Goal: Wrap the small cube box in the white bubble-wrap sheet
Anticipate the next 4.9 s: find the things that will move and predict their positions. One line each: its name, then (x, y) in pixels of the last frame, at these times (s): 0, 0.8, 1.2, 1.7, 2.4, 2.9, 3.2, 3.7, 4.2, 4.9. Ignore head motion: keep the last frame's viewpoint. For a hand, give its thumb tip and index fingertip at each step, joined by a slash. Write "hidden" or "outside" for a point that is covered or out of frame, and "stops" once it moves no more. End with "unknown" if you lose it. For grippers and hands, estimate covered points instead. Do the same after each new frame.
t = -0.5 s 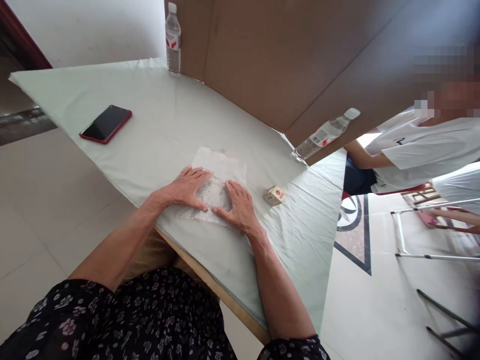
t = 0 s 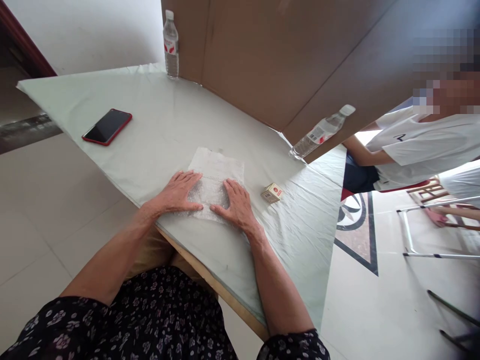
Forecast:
small cream cube box with red logo: (271, 193) (245, 181) (215, 184) (215, 186) (216, 186) (218, 184) (217, 186) (216, 189) (215, 189) (202, 189)
white bubble-wrap sheet: (215, 185) (215, 185) (215, 185) (215, 185) (218, 175) (217, 173) (216, 174) (215, 177) (216, 179) (213, 175)
left hand: (201, 206)/(202, 177) (201, 204)/(202, 174) (201, 205)/(203, 175) (195, 219)/(205, 200) (205, 182)/(207, 185) (212, 184)/(209, 186) (214, 182)/(210, 184) (212, 184)/(210, 180) (212, 184)/(213, 177) (194, 176)/(191, 171)
right hand: (210, 206)/(220, 183) (240, 186)/(246, 173) (214, 194)/(215, 175) (215, 195)/(216, 175) (222, 199)/(222, 191) (227, 187)/(229, 192) (224, 187)/(228, 191) (227, 184)/(230, 190) (244, 176)/(245, 177) (218, 191)/(208, 188)

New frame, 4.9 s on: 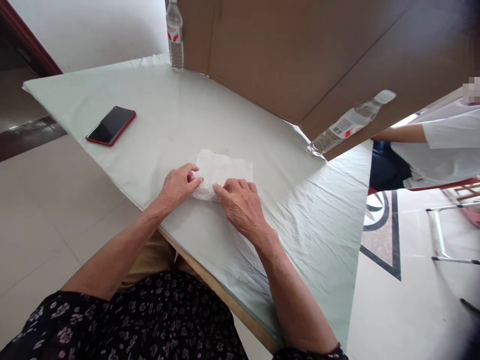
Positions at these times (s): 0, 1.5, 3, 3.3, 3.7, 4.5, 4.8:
small cream cube box with red logo: (210, 192) (221, 191) hidden hidden (225, 192) hidden hidden
white bubble-wrap sheet: (222, 177) (234, 176) (229, 174) (226, 174) (228, 179) (228, 177) (227, 175)
left hand: (201, 178)/(198, 172) (215, 190)/(225, 188) (223, 194)/(229, 182) (221, 194)/(221, 181) (222, 194)/(224, 184) (222, 194)/(230, 191) (221, 193)/(231, 190)
right hand: (227, 194)/(216, 191) (225, 193)/(222, 184) (228, 192)/(236, 170) (226, 202)/(226, 170) (240, 184)/(243, 167) (226, 167)/(232, 165) (226, 162)/(229, 164)

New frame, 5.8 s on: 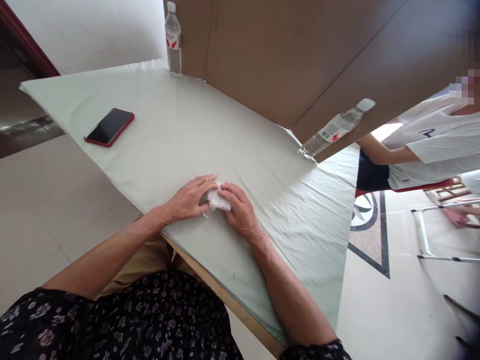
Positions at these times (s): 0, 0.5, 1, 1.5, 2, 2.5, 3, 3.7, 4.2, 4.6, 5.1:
small cream cube box with red logo: (217, 201) (218, 197) (217, 197) (216, 197) (217, 195) (217, 194) stops
white bubble-wrap sheet: (217, 200) (219, 191) (218, 189) (217, 189) (217, 194) (217, 194) (219, 188) stops
left hand: (207, 201)/(218, 189) (220, 188)/(219, 187) (218, 189)/(221, 183) (218, 190)/(222, 178) (217, 184)/(219, 186) (217, 186)/(219, 185) (212, 183)/(211, 168) (214, 194)/(215, 166) (212, 194)/(212, 165) (217, 193)/(214, 170) (217, 196)/(217, 166)
right hand: (224, 202)/(216, 193) (223, 184)/(221, 186) (220, 188)/(219, 182) (219, 170)/(218, 175) (221, 187)/(215, 186) (214, 205)/(225, 171) (213, 199)/(223, 173) (220, 196)/(230, 172) (226, 191)/(228, 178) (223, 184)/(222, 184) (232, 161)/(229, 164)

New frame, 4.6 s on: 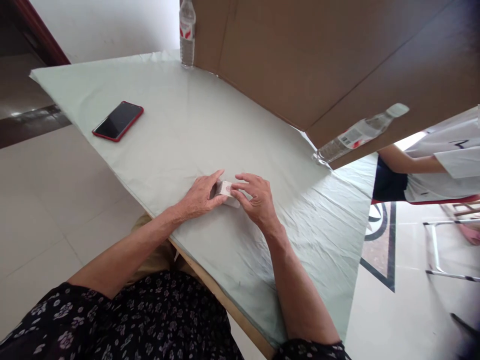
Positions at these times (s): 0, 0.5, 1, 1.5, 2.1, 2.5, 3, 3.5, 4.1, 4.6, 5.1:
small cream cube box with red logo: (227, 192) (228, 196) (228, 204) (232, 202) (228, 197) stops
white bubble-wrap sheet: (227, 192) (230, 191) (236, 186) (237, 188) (233, 183) (231, 184) (232, 193) (227, 194) stops
left hand: (224, 197)/(223, 172) (224, 200)/(226, 169) (229, 200)/(231, 188) (224, 194)/(227, 182) (203, 181)/(202, 184) (206, 182)/(210, 169) (211, 182)/(218, 182) (213, 208)/(217, 192) (214, 215)/(219, 187) (206, 211)/(210, 179) (215, 213)/(218, 187)
right hand: (232, 188)/(230, 188) (244, 164)/(239, 167) (259, 140)/(252, 142) (249, 183)/(250, 191) (262, 182)/(260, 188) (259, 182)/(257, 179) (231, 230)/(226, 226) (232, 205)/(235, 184) (282, 200)/(293, 188) (225, 223)/(235, 193) (227, 222)/(236, 194)

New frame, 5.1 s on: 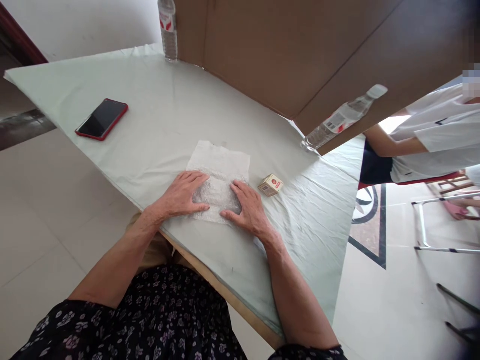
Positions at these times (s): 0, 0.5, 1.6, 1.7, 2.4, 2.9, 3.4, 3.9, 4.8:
small cream cube box with red logo: (271, 185) (271, 185) (218, 188) (217, 187) (215, 188) (219, 187) (219, 188) (220, 191) (211, 189)
left hand: (208, 206)/(209, 179) (204, 204)/(208, 178) (196, 198)/(206, 175) (196, 201)/(205, 180) (198, 196)/(201, 199) (215, 189)/(210, 189) (218, 184)/(210, 187) (216, 184)/(212, 186) (200, 178)/(199, 173)
right hand: (220, 213)/(228, 186) (267, 188)/(280, 174) (216, 195)/(219, 177) (216, 196)/(220, 176) (224, 206)/(230, 195) (228, 188)/(230, 192) (227, 186)/(228, 190) (235, 184)/(234, 186) (217, 195)/(214, 181)

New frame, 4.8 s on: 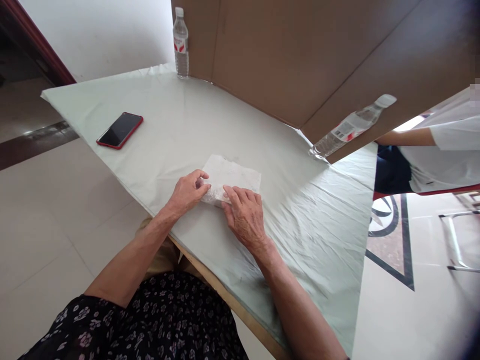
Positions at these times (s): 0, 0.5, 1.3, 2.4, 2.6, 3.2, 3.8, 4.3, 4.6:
small cream cube box with red logo: (219, 196) (214, 195) (216, 195) (230, 201) (230, 201) (230, 202) (229, 200) stops
white bubble-wrap sheet: (230, 182) (228, 181) (235, 181) (238, 190) (236, 188) (234, 185) (229, 181) (230, 186) (229, 185)
left hand: (208, 185)/(207, 180) (204, 183)/(198, 176) (214, 187)/(207, 187) (225, 199)/(229, 197) (227, 199)/(229, 198) (228, 200)/(231, 201) (227, 200)/(229, 183) (226, 199)/(232, 189) (227, 199)/(237, 190)
right hand: (225, 202)/(222, 188) (225, 203)/(219, 196) (226, 200)/(219, 193) (250, 202)/(263, 193) (242, 198)/(256, 184) (238, 192)/(252, 176) (233, 204)/(231, 179) (237, 183)/(244, 174) (228, 178)/(232, 171)

